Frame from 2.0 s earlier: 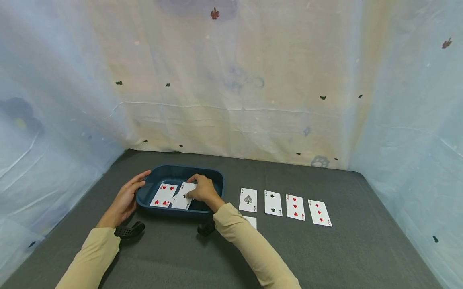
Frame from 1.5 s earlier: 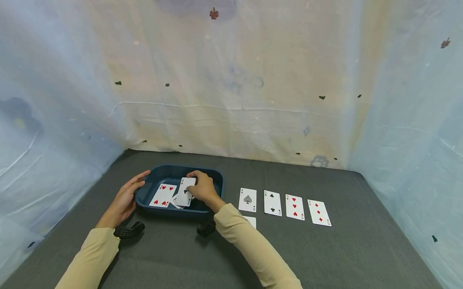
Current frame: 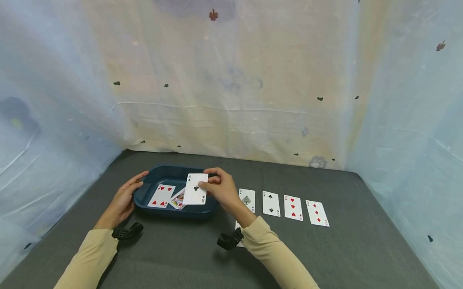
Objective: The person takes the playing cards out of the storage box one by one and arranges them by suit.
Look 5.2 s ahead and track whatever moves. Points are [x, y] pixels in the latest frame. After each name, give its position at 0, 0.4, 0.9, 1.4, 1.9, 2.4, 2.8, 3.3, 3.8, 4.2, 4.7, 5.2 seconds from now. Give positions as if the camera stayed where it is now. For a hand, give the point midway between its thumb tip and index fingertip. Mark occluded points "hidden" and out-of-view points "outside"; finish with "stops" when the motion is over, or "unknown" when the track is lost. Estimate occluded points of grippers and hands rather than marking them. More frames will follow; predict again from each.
ace of clubs card: [196, 189] [212, 193] [228, 199] [248, 207] [262, 218] [272, 226] [274, 230] stops
right hand: [198, 179] [214, 183] [231, 190] [250, 198] [264, 210] [273, 217] [273, 223] [274, 226] [273, 218] [269, 205] [250, 193] [216, 186]

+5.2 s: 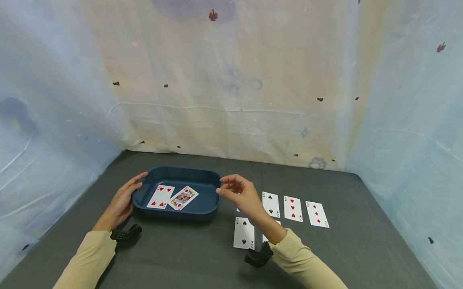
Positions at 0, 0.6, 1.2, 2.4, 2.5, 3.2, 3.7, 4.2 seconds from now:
right hand: [216, 187] [188, 183] [178, 186] [181, 196] [181, 197] [179, 190] [180, 184] [183, 180]

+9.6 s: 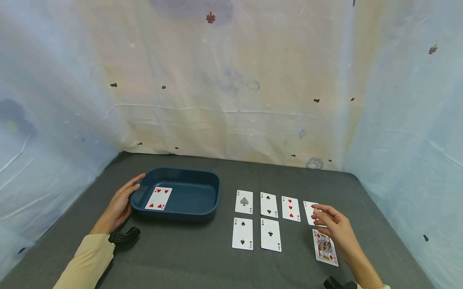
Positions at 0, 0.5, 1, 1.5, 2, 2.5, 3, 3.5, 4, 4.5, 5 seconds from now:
right hand: [311, 210] [293, 199] [266, 189] [236, 184] [209, 179] [189, 178] [171, 183] [164, 187] [159, 189] [158, 193] [159, 197]

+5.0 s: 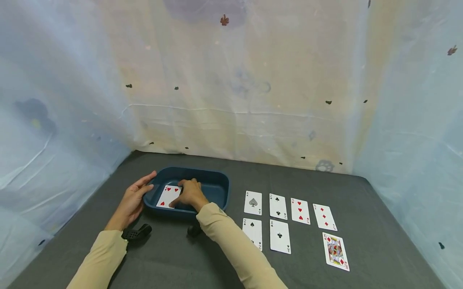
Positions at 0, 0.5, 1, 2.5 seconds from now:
four of hearts card: [169, 197] [172, 195] [175, 195] [183, 186]
right hand: [170, 196] [172, 196] [178, 192] [187, 180]

